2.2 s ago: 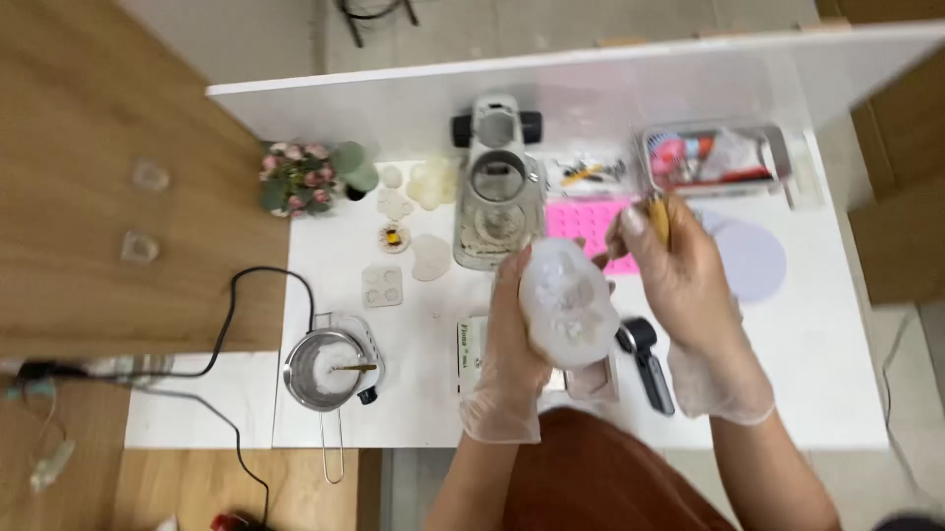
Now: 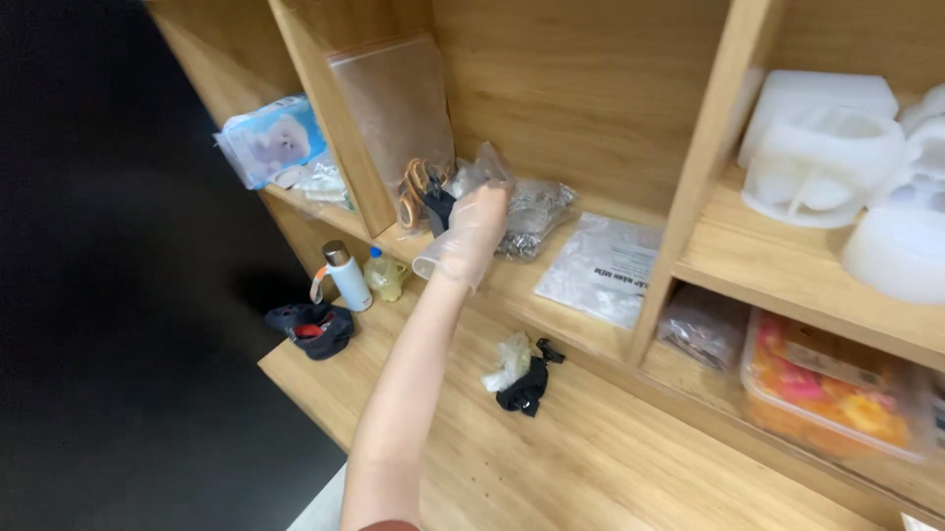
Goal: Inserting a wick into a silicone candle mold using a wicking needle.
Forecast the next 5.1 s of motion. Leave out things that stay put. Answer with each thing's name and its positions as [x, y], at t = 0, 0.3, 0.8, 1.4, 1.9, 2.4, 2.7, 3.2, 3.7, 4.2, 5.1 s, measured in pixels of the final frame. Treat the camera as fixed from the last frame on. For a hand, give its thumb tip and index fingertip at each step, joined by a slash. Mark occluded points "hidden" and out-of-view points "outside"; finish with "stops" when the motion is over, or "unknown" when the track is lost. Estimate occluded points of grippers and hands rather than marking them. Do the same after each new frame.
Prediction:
white candle wick with metal tab: hidden hidden [506, 167] outside hidden hidden hidden hidden hidden hidden hidden
left hand: [493, 206]/[503, 198] [495, 204]/[502, 193] [498, 190]/[508, 184] outside unknown

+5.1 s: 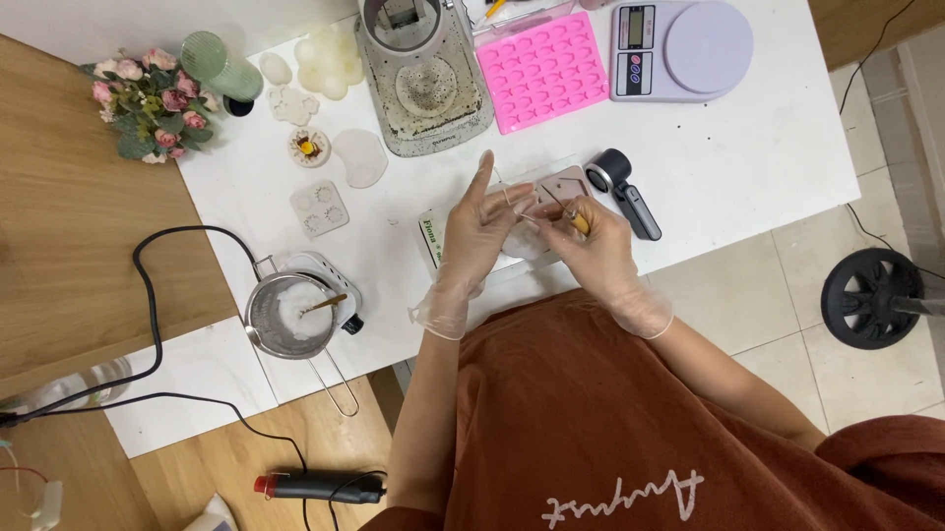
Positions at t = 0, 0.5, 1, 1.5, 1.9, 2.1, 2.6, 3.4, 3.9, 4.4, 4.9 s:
wooden-handled wicking needle: [573, 215] [554, 213] [549, 213] [547, 216] [541, 221] [538, 226] [541, 230] [542, 212] [544, 210] [581, 159] [613, 175]
white candle wick with metal tab: [509, 199] [507, 197] [503, 198] [494, 189] [485, 183] [488, 182] [488, 183] [493, 182] [499, 178] [528, 177] [534, 199]
left hand: [516, 205]/[482, 151] [513, 201]/[489, 154] [497, 185]/[498, 163] [491, 180]/[497, 177] [487, 178]/[483, 188] [490, 178]/[485, 186] [490, 177]/[484, 186] [494, 178]/[486, 185] [500, 172]/[495, 178] [520, 173]/[519, 173] [525, 180]/[525, 185]
right hand: [542, 228]/[549, 212] [533, 233]/[549, 231] [528, 234]/[557, 240] [531, 233]/[554, 237] [529, 237]/[548, 236] [530, 237]/[548, 230] [533, 244]/[543, 227] [542, 240]/[537, 217] [542, 239]/[540, 209] [538, 190]/[553, 181] [549, 208]/[584, 206]

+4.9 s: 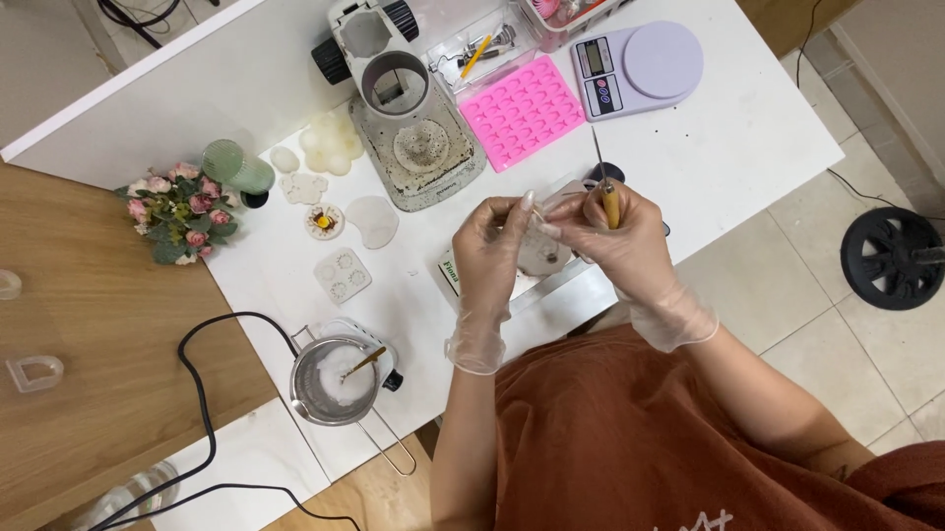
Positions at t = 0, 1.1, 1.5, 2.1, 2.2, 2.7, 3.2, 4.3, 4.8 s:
translucent white silicone mold: [540, 248] [540, 248] [537, 273] [532, 305] [532, 306] [523, 315] [517, 236] [777, 185] [602, 235]
wooden-handled wicking needle: [607, 189] [645, 225] [634, 233] [624, 204] [619, 210] [573, 231] [579, 199] outside outside
white candle wick with metal tab: [542, 218] [646, 308] [627, 320] [597, 255] [592, 253] [551, 274] [556, 216] hidden hidden
left hand: [532, 203]/[533, 208] [622, 288]/[620, 264] [603, 290]/[599, 292] [521, 295]/[496, 283] [520, 297]/[499, 283] [504, 303]/[488, 293] [476, 206]/[472, 187] unknown
right hand: [556, 224]/[585, 218] [622, 277]/[613, 261] [614, 296]/[649, 275] [592, 244]/[616, 240] [589, 249]/[615, 245] [546, 264]/[555, 265] [551, 227]/[556, 224] outside outside

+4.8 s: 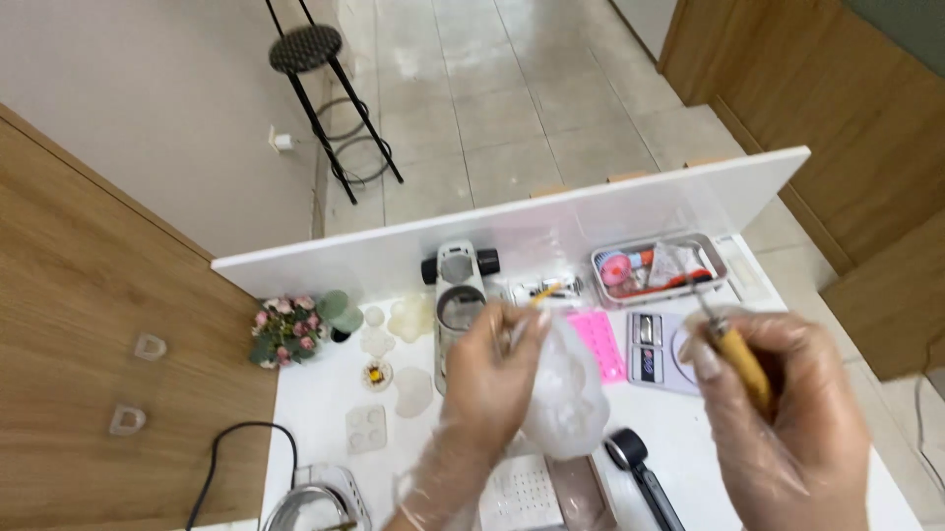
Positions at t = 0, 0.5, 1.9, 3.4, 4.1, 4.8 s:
wooden-handled wicking needle: [719, 329] [542, 352] [626, 376] [597, 403] [594, 415] [591, 427]
white candle wick with metal tab: hidden hidden [587, 374] [577, 391] [580, 371] [588, 402]
right hand: [702, 358]/[724, 340] [540, 376]/[526, 357] [617, 392]/[604, 365] [610, 391]/[580, 382] [587, 388]/[576, 383] [590, 396]/[572, 415]

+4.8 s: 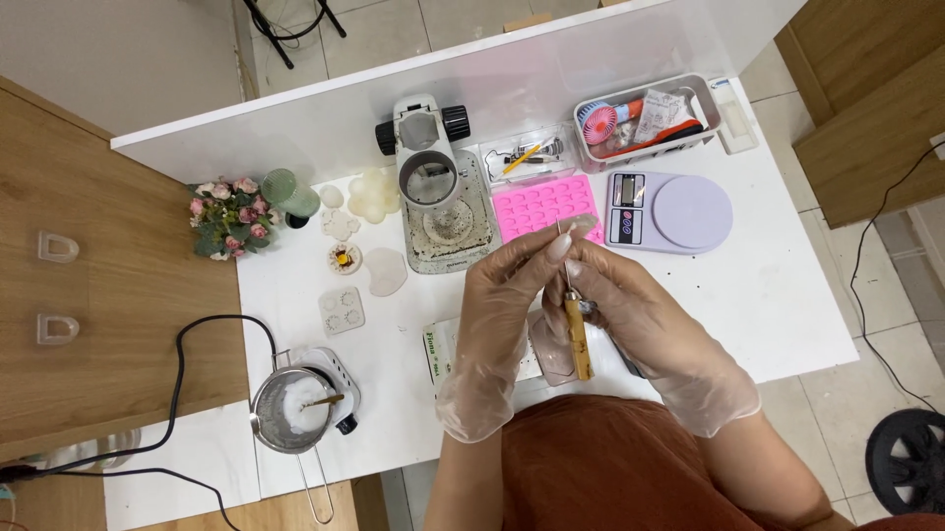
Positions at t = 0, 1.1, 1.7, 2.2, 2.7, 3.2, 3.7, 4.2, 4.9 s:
wooden-handled wicking needle: [571, 298] hidden [569, 312] [527, 357] [529, 382] [530, 407] [532, 432] [547, 498] [529, 447]
white candle wick with metal tab: [569, 270] [562, 266] [561, 295] [518, 348] [521, 451] [520, 449] [429, 452] [513, 448] [508, 424]
left hand: [562, 246]/[569, 228] [554, 259]/[564, 250] [548, 288]/[563, 284] unknown
right hand: [572, 263]/[549, 285] [570, 293]/[582, 256] [574, 335]/[565, 318] [533, 379]/[510, 377] [533, 472]/[499, 465] [539, 476]/[515, 444] [546, 466]/[515, 428] [548, 514]/[546, 483] [542, 468]/[549, 458]

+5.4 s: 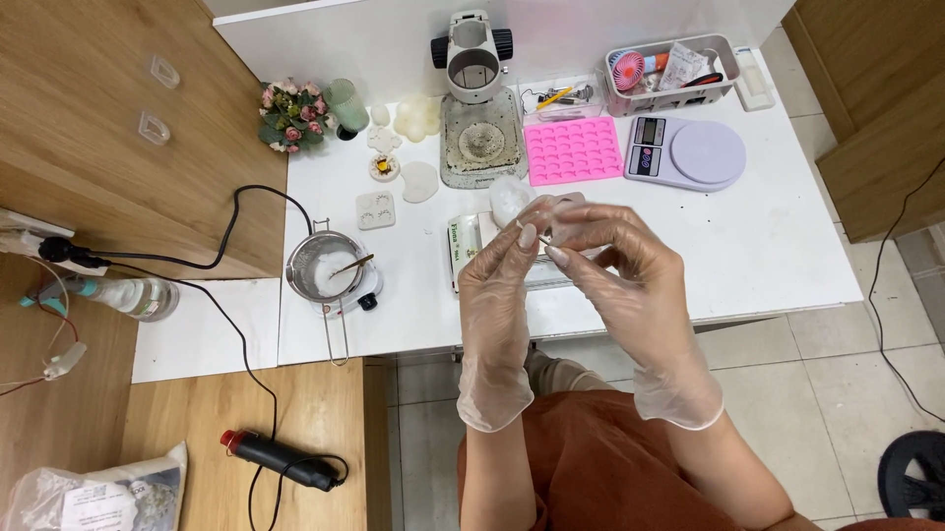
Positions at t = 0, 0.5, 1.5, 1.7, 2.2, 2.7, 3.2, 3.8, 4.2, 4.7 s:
wooden-handled wicking needle: [552, 248] [563, 284] hidden hidden hidden [557, 240] stops
white candle wick with metal tab: [529, 230] [546, 226] [532, 241] [536, 236] [543, 229] [541, 230] [546, 231] [543, 228] [546, 229] [551, 232]
left hand: [535, 233]/[541, 211] [551, 241]/[552, 226] [537, 254]/[541, 242] [539, 252]/[542, 238] [544, 247]/[535, 224] [543, 247]/[538, 220] [545, 247]/[541, 218] [544, 246]/[537, 214] [545, 249]/[540, 217] [550, 254]/[547, 223]
right hand: [557, 258]/[562, 249] [558, 255]/[562, 257] [550, 273]/[531, 259] [550, 271]/[540, 276] [557, 262]/[545, 251] [560, 261]/[544, 244] [563, 259]/[547, 248] stops

